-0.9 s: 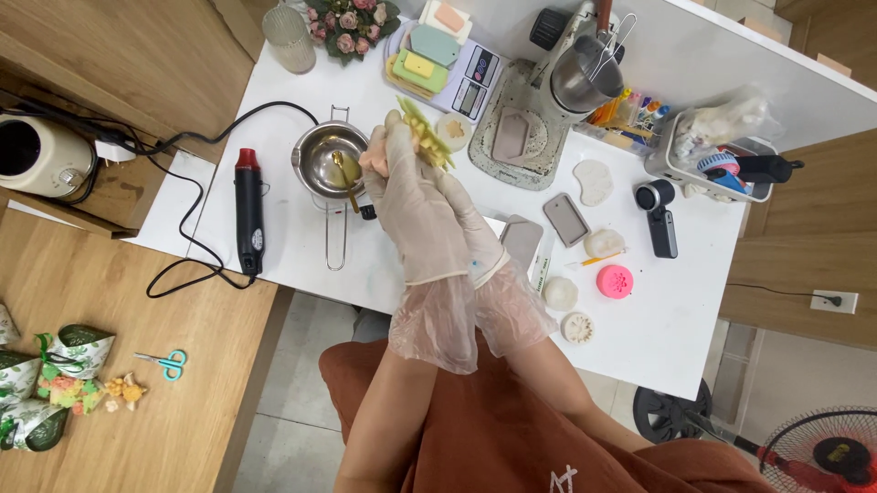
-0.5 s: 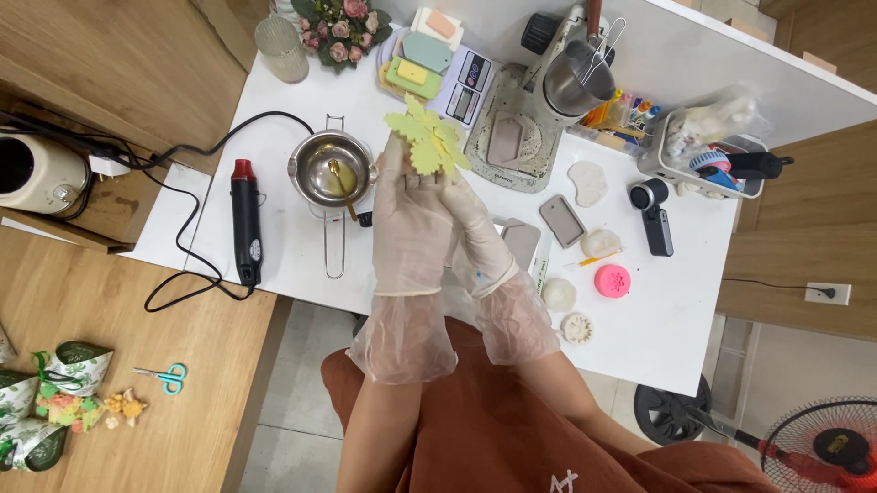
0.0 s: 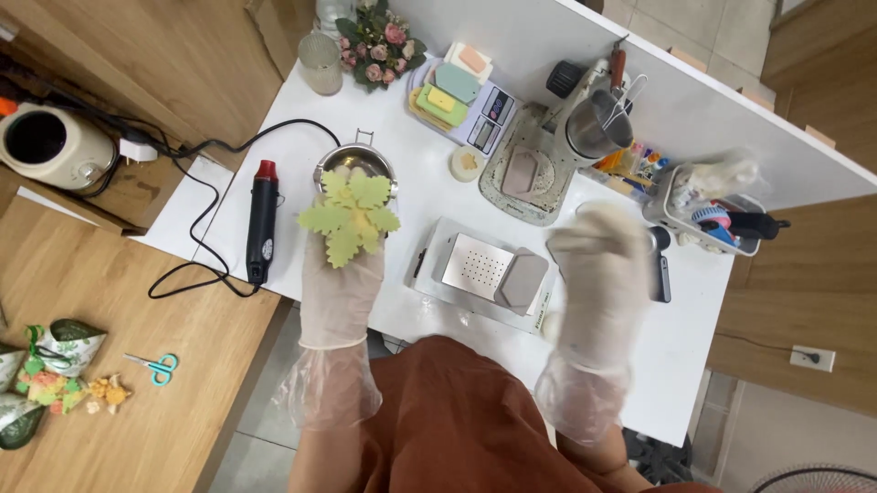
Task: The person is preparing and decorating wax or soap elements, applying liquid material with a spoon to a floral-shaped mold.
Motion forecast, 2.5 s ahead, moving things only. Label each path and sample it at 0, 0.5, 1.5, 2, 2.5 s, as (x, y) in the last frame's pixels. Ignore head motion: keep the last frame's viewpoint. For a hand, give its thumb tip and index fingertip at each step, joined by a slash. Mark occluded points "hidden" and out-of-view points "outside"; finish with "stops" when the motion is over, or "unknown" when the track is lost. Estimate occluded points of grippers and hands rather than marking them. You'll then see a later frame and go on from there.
green leaf-shaped wax flower piece: (349, 215) (270, 252) (266, 251) (254, 225) (263, 221)
small gold spoon: (364, 199) (364, 199) (364, 199) (364, 199) (359, 166)
left hand: (312, 216)/(331, 183) (238, 259)/(249, 230) (235, 256)/(247, 226) (227, 227)/(244, 198) (238, 216)/(264, 190)
right hand: (594, 265)/(594, 231) (703, 205)/(682, 177) (585, 168)/(580, 178) (362, 239)/(378, 195) (379, 194)/(381, 187)

